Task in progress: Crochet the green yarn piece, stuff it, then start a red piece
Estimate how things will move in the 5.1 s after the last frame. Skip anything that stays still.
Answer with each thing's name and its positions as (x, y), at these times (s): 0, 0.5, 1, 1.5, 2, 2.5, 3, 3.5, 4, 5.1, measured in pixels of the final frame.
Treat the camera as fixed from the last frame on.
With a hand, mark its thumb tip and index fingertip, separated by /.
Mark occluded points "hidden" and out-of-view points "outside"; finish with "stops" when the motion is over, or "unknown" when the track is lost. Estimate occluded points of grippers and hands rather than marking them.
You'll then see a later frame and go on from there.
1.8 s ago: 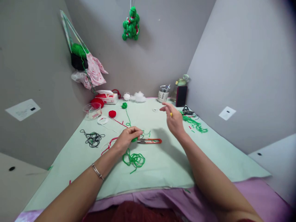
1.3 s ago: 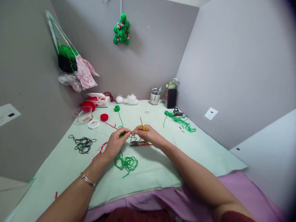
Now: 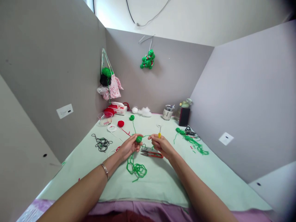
yellow crochet hook: (160, 136) (160, 136) (159, 136) (161, 136) (176, 130) (157, 142) (163, 109) (152, 136) (156, 133) (163, 129)
small green crocheted ball: (139, 139) (141, 141) (139, 140) (140, 139) (163, 136) (182, 136) stops
loose green yarn tangle: (137, 170) (137, 170) (137, 170) (137, 170) (137, 170) (137, 170) (153, 115) (148, 132) (151, 130) (151, 130)
red yarn ball: (121, 124) (121, 124) (121, 124) (121, 124) (121, 124) (121, 124) (121, 124) (121, 124) (122, 122) (135, 132)
loose red yarn strand: (119, 150) (119, 150) (119, 150) (118, 151) (118, 152) (118, 153) (122, 146) (116, 164) (117, 153) (114, 162)
short green yarn scrap: (144, 147) (144, 147) (144, 147) (144, 147) (144, 147) (144, 147) (144, 147) (144, 147) (144, 147) (153, 134)
left hand: (140, 134)/(143, 137) (141, 137)/(141, 142) (141, 135)/(141, 142) (141, 138)/(142, 137) (134, 129)/(138, 136) (125, 125)/(127, 125) (127, 126)/(127, 126) (140, 139)/(139, 140) (127, 119)/(126, 116) (133, 129)/(133, 129)
right hand: (151, 136)/(150, 139) (151, 137)/(149, 140) (150, 137)/(148, 140) (151, 137)/(149, 140) (166, 128)/(162, 131) (151, 144)/(148, 143) (154, 113)/(152, 116) (150, 136)/(151, 136) (152, 133)/(150, 137) (155, 131)/(157, 134)

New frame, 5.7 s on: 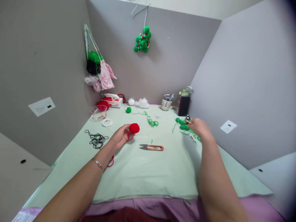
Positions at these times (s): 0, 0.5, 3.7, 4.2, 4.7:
yellow crochet hook: (189, 122) (148, 131) (151, 125) (152, 122) (153, 121)
red yarn ball: (134, 128) (141, 132) (146, 128) (146, 126) (148, 124)
loose red yarn strand: (111, 161) hidden (114, 150) stops
left hand: (131, 125)/(132, 125) (140, 133)/(138, 129) (109, 90)/(106, 89) unknown
right hand: (184, 122)/(188, 124) (142, 132)/(141, 129) (145, 129)/(145, 130) (147, 124)/(150, 128) (148, 122)/(152, 127)

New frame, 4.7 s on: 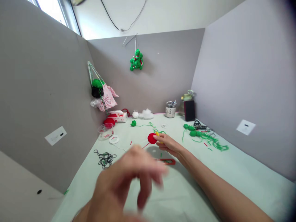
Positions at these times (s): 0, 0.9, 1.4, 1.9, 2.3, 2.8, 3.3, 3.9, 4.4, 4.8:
yellow crochet hook: (157, 134) (156, 137) (156, 139) (156, 138) (156, 139) (152, 141) stops
red yarn ball: (152, 138) (149, 142) (149, 143) (149, 143) (148, 143) (147, 144) stops
right hand: (152, 136)/(158, 140) (149, 143)/(150, 141) (149, 142)/(151, 141) (149, 142)/(149, 141) (148, 144)/(147, 141) (146, 148)/(145, 143) (148, 147)/(145, 145) (148, 146)/(146, 143) (146, 148)/(145, 145) (148, 149)/(145, 146)

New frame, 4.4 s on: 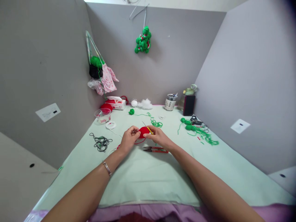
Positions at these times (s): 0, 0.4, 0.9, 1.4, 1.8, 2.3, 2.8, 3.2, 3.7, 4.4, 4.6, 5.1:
yellow crochet hook: (150, 130) (151, 130) (151, 129) (149, 129) (150, 129) (153, 127) (153, 128) (152, 128) (151, 129) (149, 130) (148, 133) (166, 122)
red yarn ball: (144, 132) (144, 133) (144, 134) (142, 133) (143, 133) (146, 130) (147, 130) (147, 131) (146, 132) (145, 133) (143, 133) (160, 130)
loose red yarn strand: (116, 155) (116, 155) (116, 155) (116, 155) (116, 155) (116, 155) hidden hidden hidden hidden hidden (114, 163)
left hand: (141, 133)/(139, 133) (142, 133)/(140, 134) (142, 136)/(140, 135) (141, 132)/(140, 130) (142, 134)/(141, 132) (137, 128)/(135, 131) (139, 131)/(137, 131) (141, 131)/(140, 134) (141, 133)/(141, 133) (142, 132)/(140, 134) (141, 132)/(139, 133) (133, 127)/(133, 126)
right hand: (144, 134)/(143, 132) (146, 136)/(143, 133) (146, 135)/(145, 134) (146, 134)/(147, 134) (145, 130)/(145, 132) (145, 130)/(148, 130) (144, 132)/(146, 129) (142, 135)/(146, 130) (143, 134)/(145, 131) (145, 134)/(146, 132) (144, 136)/(144, 135) (160, 123)/(161, 126)

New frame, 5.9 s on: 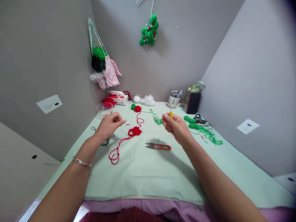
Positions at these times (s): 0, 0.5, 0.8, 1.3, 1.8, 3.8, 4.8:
yellow crochet hook: (172, 115) (159, 126) (143, 129) (157, 82) (129, 119) (176, 108) (171, 147)
loose red yarn strand: (116, 152) (121, 142) (121, 141) (118, 141) (118, 141) (119, 115) (149, 142)
left hand: (126, 121)/(121, 123) (125, 125)/(124, 127) (125, 129)/(124, 127) (117, 135)/(118, 133) (116, 133)/(115, 135) (109, 107)/(106, 105) (146, 139)/(143, 146)
right hand: (163, 114)/(162, 120) (152, 128)/(153, 134) (138, 133)/(137, 128) (147, 86)/(147, 86) (126, 122)/(127, 119) (163, 108)/(166, 110) (157, 147)/(161, 154)

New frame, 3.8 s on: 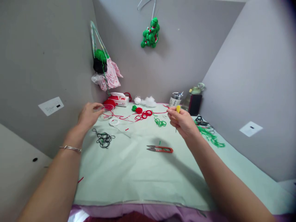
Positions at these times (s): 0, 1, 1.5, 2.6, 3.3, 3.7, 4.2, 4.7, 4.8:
yellow crochet hook: (178, 110) (173, 150) (181, 157) (174, 159) (174, 161) (175, 162) (183, 155) (191, 166) (191, 169)
loose red yarn strand: (121, 117) (151, 145) (158, 156) (157, 158) (155, 157) (155, 156) (154, 157) (156, 161) (156, 160)
left hand: (110, 109)/(107, 106) (148, 142)/(145, 149) (156, 155)/(159, 158) (159, 164)/(156, 170) (156, 160)/(154, 164) (157, 161)/(156, 162) (153, 157)/(151, 160) (155, 159)/(154, 163) (154, 159)/(153, 162)
right hand: (165, 110)/(168, 112) (160, 150)/(163, 158) (163, 159)/(160, 158) (159, 157)/(159, 160) (158, 159)/(157, 162) (157, 157)/(157, 160) (173, 148)/(160, 151) (176, 160)/(171, 162) (172, 163)/(171, 161)

